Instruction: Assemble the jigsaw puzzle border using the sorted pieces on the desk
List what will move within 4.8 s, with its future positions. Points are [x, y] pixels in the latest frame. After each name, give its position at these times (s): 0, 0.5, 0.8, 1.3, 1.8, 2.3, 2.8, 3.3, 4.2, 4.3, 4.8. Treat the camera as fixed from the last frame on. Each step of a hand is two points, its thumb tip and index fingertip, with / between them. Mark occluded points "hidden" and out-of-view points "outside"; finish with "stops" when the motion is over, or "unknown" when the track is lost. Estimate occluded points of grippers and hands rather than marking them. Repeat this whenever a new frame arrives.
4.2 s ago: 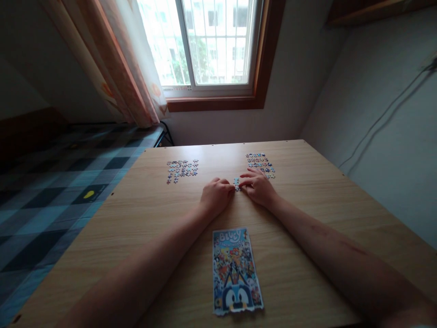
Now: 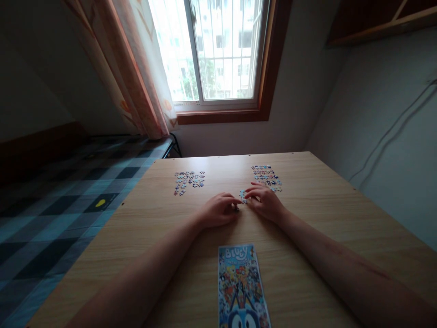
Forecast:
small blue patterned jigsaw piece: [236, 209] [237, 211] [237, 211] [237, 208] [241, 208] [244, 204] [245, 203] [245, 203] [244, 206] stops
left hand: [236, 216]/[244, 206] [224, 206]/[235, 201] [232, 207]/[236, 203] [234, 212]/[241, 208] [237, 214]/[241, 209] [243, 208]/[244, 202] [243, 205]/[247, 205] [240, 205]/[245, 204] [237, 205]/[240, 207] [236, 205]/[239, 206] [234, 200]/[232, 202]

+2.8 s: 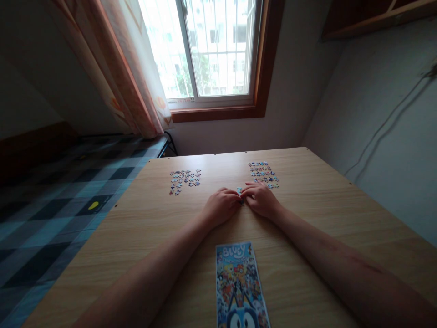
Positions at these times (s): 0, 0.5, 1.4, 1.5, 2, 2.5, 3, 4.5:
left hand: [240, 203]/[244, 203] [237, 203]/[242, 202] [234, 204]/[237, 205] [233, 204]/[236, 205] [230, 199]/[228, 200] [231, 203]/[231, 202] [230, 211]/[233, 203] [227, 216]/[231, 205]
right hand: [246, 197]/[239, 200] [246, 195]/[241, 198] [248, 196]/[243, 198] [247, 196]/[242, 197] [245, 195]/[242, 194] [248, 193]/[245, 193] [250, 194]/[246, 194] [248, 198]/[243, 197]

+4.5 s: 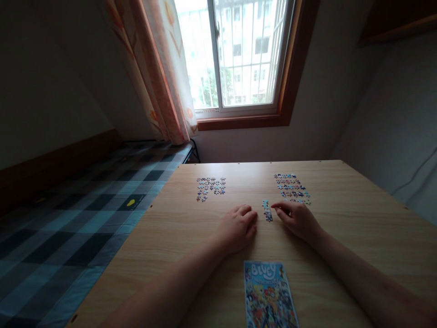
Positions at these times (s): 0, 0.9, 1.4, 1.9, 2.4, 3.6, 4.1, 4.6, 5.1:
small multicolored jigsaw edge piece: [199, 179] [199, 179] [199, 179] [199, 179] [198, 180] hidden hidden hidden [261, 223]
left hand: [255, 227]/[259, 216] [230, 207]/[231, 209] [231, 208]/[231, 209] [189, 190]/[191, 189] [197, 181]/[196, 179] [222, 219]/[224, 216] [246, 210]/[251, 212] [253, 220]/[258, 224] [254, 222]/[264, 215]
right hand: [277, 210]/[271, 209] [277, 209]/[270, 209] [277, 210]/[271, 209] [277, 209]/[270, 208] [277, 209]/[270, 207] [275, 209]/[268, 206] [275, 209]/[268, 207] [271, 213]/[266, 210] [268, 217]/[266, 219]

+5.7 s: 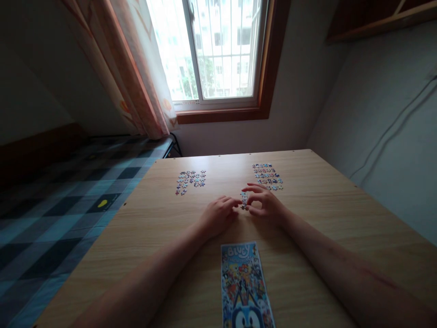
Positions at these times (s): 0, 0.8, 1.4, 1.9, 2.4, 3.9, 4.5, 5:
small multicolored jigsaw edge piece: [237, 210] [245, 207] stops
left hand: [234, 212]/[242, 206] [241, 214]/[247, 208] [241, 214]/[249, 210] [240, 214]/[250, 211] [240, 214]/[249, 212] [238, 214]/[243, 203] [239, 213]/[245, 205] [240, 210]/[245, 206]
right hand: [248, 208]/[248, 209] [250, 206]/[249, 206] [249, 206]/[245, 205] [250, 206]/[245, 205] [250, 206]/[245, 205] [248, 208]/[247, 204] [253, 200]/[252, 201] [251, 203]/[251, 205]

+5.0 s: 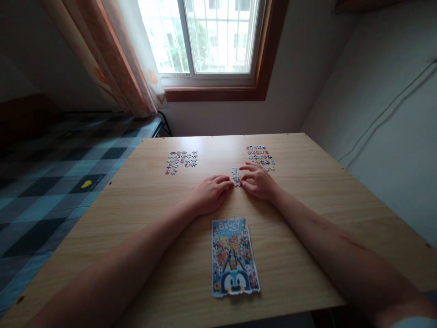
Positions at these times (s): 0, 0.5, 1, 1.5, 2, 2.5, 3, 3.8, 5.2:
left hand: [230, 190]/[235, 186] [231, 190]/[236, 186] [229, 191]/[236, 187] [226, 195]/[229, 182] [225, 196]/[228, 182] [225, 196]/[228, 182] [224, 196]/[228, 182] [224, 193]/[229, 183] [222, 192]/[229, 183]

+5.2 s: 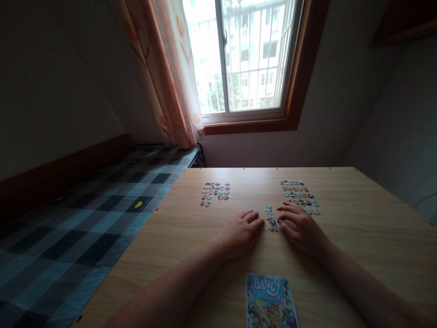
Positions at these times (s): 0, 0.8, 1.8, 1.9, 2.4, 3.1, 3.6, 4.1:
small dark patterned jigsaw piece: [217, 184] [217, 184] [216, 184] [216, 183] [230, 195] [259, 220] [269, 241] [273, 239]
left hand: [259, 232]/[266, 222] [260, 231]/[268, 223] [212, 179]/[214, 179] [213, 180]/[216, 180] [225, 172]/[223, 174] [260, 222]/[262, 220] [265, 242]/[277, 244] [271, 244]/[279, 241]
right hand: [281, 222]/[278, 225] [280, 221]/[278, 223] [281, 221]/[278, 223] [281, 221]/[278, 223] [280, 219]/[278, 221] [283, 215]/[279, 218] [286, 213]/[283, 216] [287, 216]/[284, 219]

